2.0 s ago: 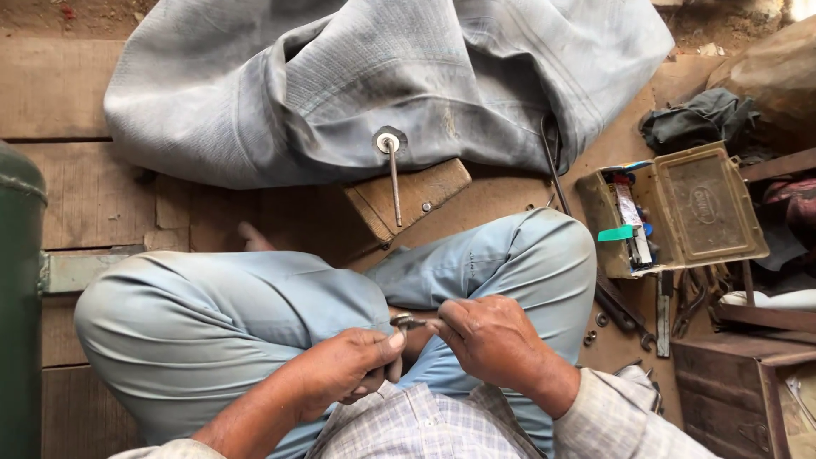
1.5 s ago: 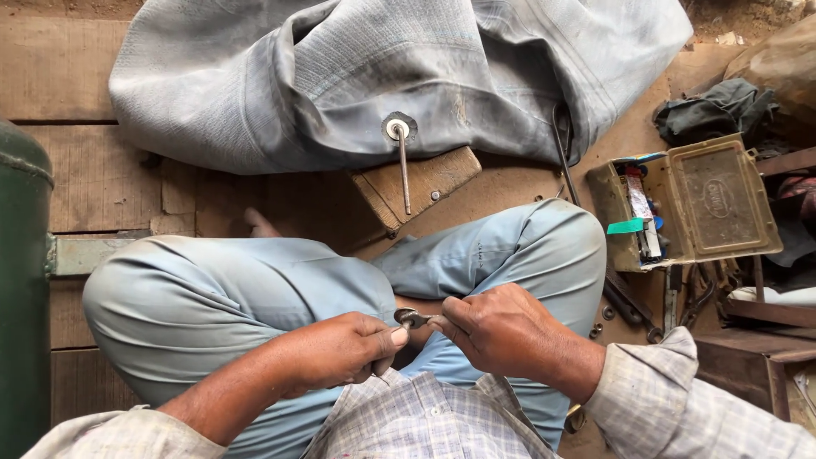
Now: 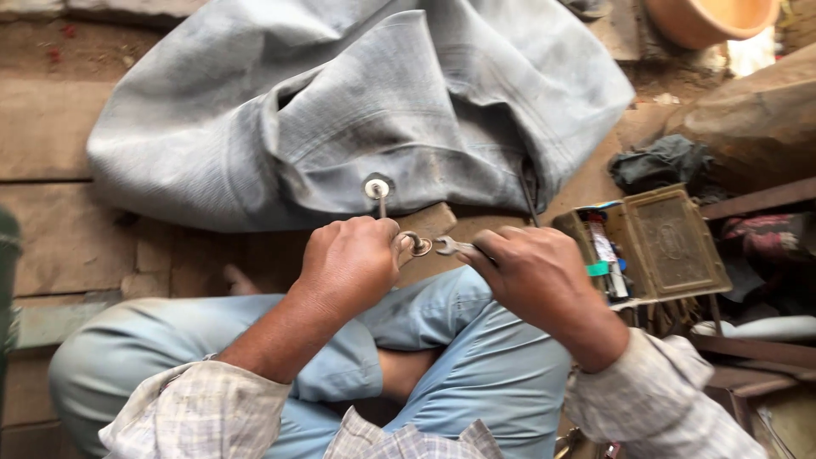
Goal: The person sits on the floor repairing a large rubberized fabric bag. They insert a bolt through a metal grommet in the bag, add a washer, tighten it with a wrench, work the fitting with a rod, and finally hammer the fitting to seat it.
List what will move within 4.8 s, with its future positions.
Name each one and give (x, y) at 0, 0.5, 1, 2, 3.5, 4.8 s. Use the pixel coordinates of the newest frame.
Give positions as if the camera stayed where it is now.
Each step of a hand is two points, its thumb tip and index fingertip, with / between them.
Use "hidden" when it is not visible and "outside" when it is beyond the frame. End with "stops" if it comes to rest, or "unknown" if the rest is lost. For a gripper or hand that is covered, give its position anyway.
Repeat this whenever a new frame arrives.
open-ended steel wrench: (459, 249) (436, 241) (434, 240) (449, 232) (497, 262) (449, 335)
bent metal valve stem: (412, 241) (417, 237) (415, 233) (429, 210) (433, 228) hidden
left hand: (409, 241)/(387, 248) (415, 235)/(399, 235) (416, 225)/(392, 227) (423, 212)/(404, 217) (421, 237)/(413, 239) unknown
right hand: (461, 253)/(484, 255) (436, 244)/(460, 248) (439, 242)/(463, 244) (458, 233)/(469, 235) (476, 289)/(470, 277) (472, 343)/(470, 327)

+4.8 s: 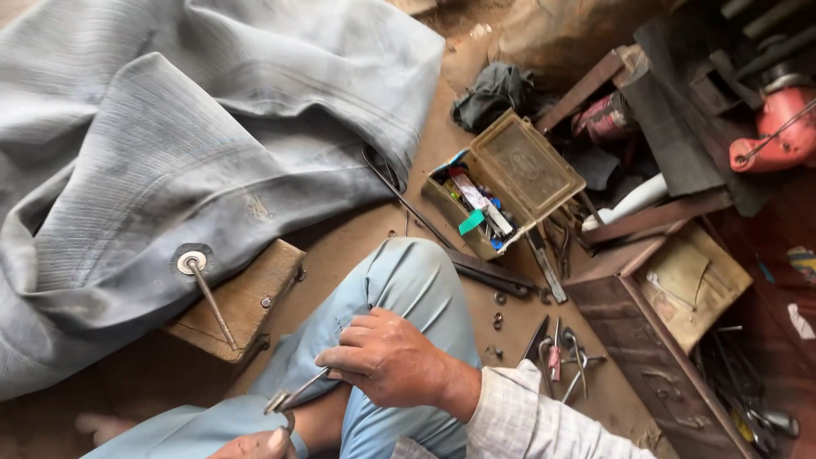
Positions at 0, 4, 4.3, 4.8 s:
open-ended steel wrench: (306, 385) (467, 316) stops
bent metal valve stem: hidden hidden (478, 243) (460, 235)
white glue tube with red end: (472, 193) (501, 167) stops
right hand: (335, 378)/(325, 365) (525, 184)/(528, 188) (528, 178)/(533, 171) (467, 184)/(467, 188)

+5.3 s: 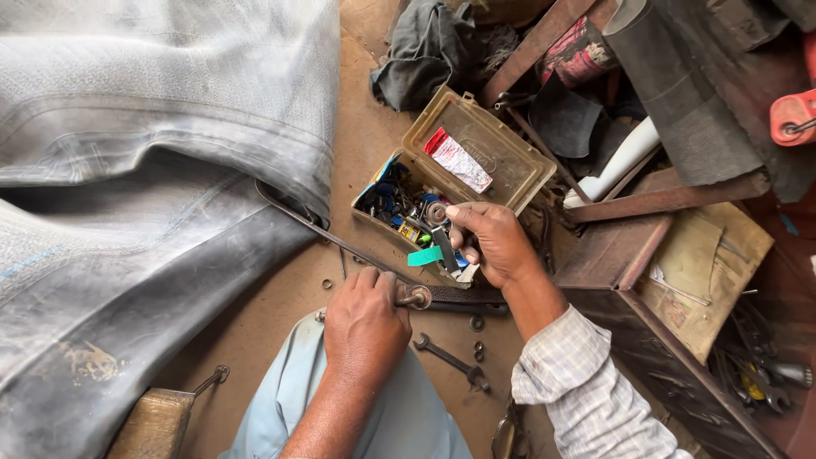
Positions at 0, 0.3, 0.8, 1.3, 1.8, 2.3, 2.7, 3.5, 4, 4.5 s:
bent metal valve stem: (411, 298) (419, 268) (386, 251) (385, 254) (373, 258) (367, 259) (359, 258) (418, 254) (428, 246) (422, 250)
dull metal washer: (436, 213) (451, 220) (451, 244) (421, 268) (412, 267) (411, 269) (388, 269) (437, 280) hidden hidden
left hand: (394, 305)/(391, 289) (408, 283)/(417, 271) (391, 260)/(385, 260) (409, 268)/(397, 253) (400, 268)/(385, 254) (396, 269)/(379, 256) (381, 270)/(373, 258) (428, 271)/(420, 252) (429, 276)/(424, 250) (420, 282)/(419, 260)
right hand: (452, 209)/(445, 219) (468, 218)/(456, 223) (468, 240)/(458, 242) (445, 258)/(432, 267) (471, 235)/(468, 225) (416, 278)/(407, 262) (468, 229)/(466, 216) (457, 240)/(453, 223) (450, 254)/(454, 246) (467, 238)/(470, 229)

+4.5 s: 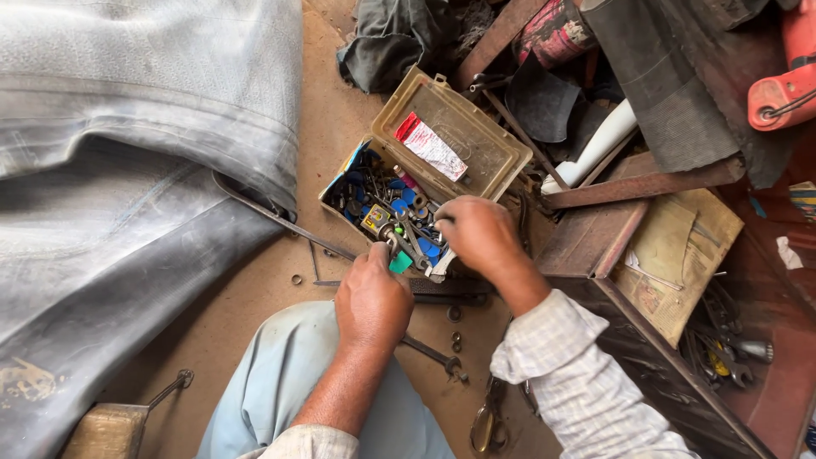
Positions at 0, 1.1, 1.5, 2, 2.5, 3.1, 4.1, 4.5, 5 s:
bent metal valve stem: (389, 242) (388, 244) (391, 245) (389, 245) (402, 250) hidden (391, 238) (401, 235) (410, 317)
dull metal washer: hidden hidden hidden hidden hidden hidden (408, 269) (458, 256) (418, 319)
small thin silver spanner: (427, 233) (420, 257) (450, 214) (435, 213) (391, 224) (364, 208) (429, 215) stops
left hand: (387, 276)/(385, 253) (391, 269)/(383, 257) (393, 269)/(382, 254) (393, 268)/(382, 256) (397, 288)/(396, 275) (397, 294)/(394, 271) (394, 264)/(389, 243) (397, 267)/(387, 226) (389, 308)/(400, 283)
right hand: (437, 228)/(441, 218) (441, 249)/(448, 250) (465, 216)/(472, 219) (449, 216)/(455, 221) (409, 221)/(415, 224) (391, 209)/(400, 211) (413, 259)/(406, 254) (467, 257)/(452, 250) (446, 320)/(438, 302)

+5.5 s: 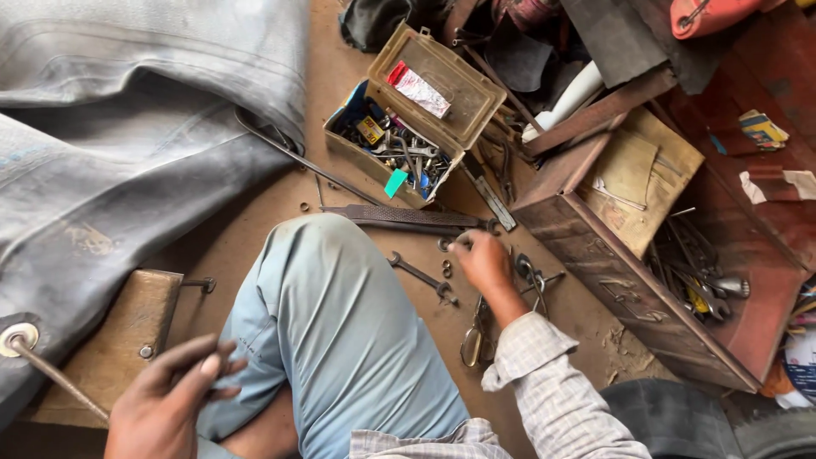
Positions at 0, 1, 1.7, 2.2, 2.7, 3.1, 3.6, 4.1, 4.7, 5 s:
large grey rubber inner tube: (121, 153) (121, 153) (121, 153) (121, 153) (121, 153) (121, 153) (121, 153) (86, 187) (89, 196) (89, 197)
shiny whitish washer: (18, 339) (18, 339) (18, 339) (18, 339) (18, 339) (18, 339) (18, 339) (31, 351) (31, 355) (26, 366)
left hand: (213, 357)/(218, 339) outside outside unknown
right hand: (450, 246)/(458, 243) (395, 268)/(392, 254) (350, 217)/(347, 204) (469, 248)/(468, 241) (459, 293)/(469, 269) (470, 229)/(473, 222) (41, 324)/(59, 303) (64, 340)/(72, 294) (70, 341)/(82, 295) (75, 348)/(86, 301)

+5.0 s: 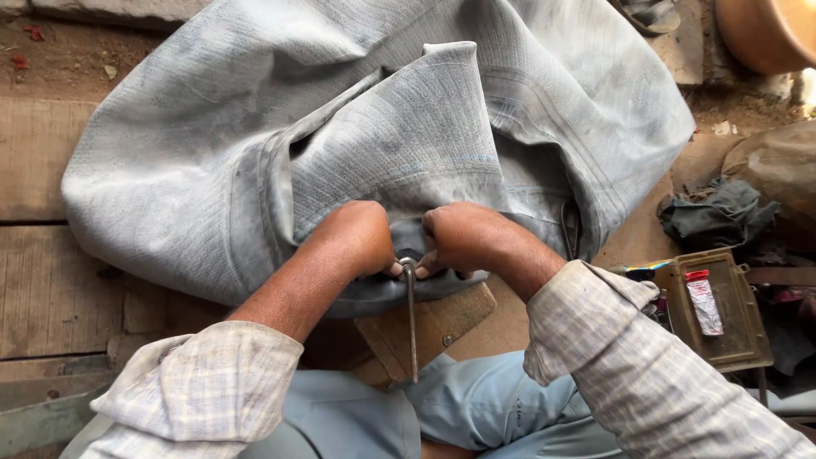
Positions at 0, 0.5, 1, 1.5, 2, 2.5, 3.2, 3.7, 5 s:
dull metal washer: hidden hidden hidden hidden hidden (408, 250) (387, 259) (419, 257) (427, 261)
large grey rubber inner tube: (376, 147) (392, 145) (422, 125) (439, 133) (400, 142) (400, 142) (400, 142) (400, 142) (396, 213)
shiny whitish washer: (407, 266) (412, 260) hidden hidden hidden hidden (793, 347) (815, 303) hidden
left hand: (403, 272)/(370, 247) (397, 264)/(379, 238) (415, 258)/(405, 236) (459, 256)/(438, 221) (418, 265)/(409, 237) (400, 257)/(389, 238) (378, 264)/(376, 245) (418, 267)/(408, 246) (410, 267)/(397, 251)
right hand: (420, 275)/(443, 251) (426, 266)/(440, 247) (423, 271)/(437, 227) (458, 253)/(449, 233) (624, 283)/(620, 261) (584, 307)/(579, 300) (779, 345)/(789, 338) (542, 267)/(535, 259) (448, 269)/(471, 248)

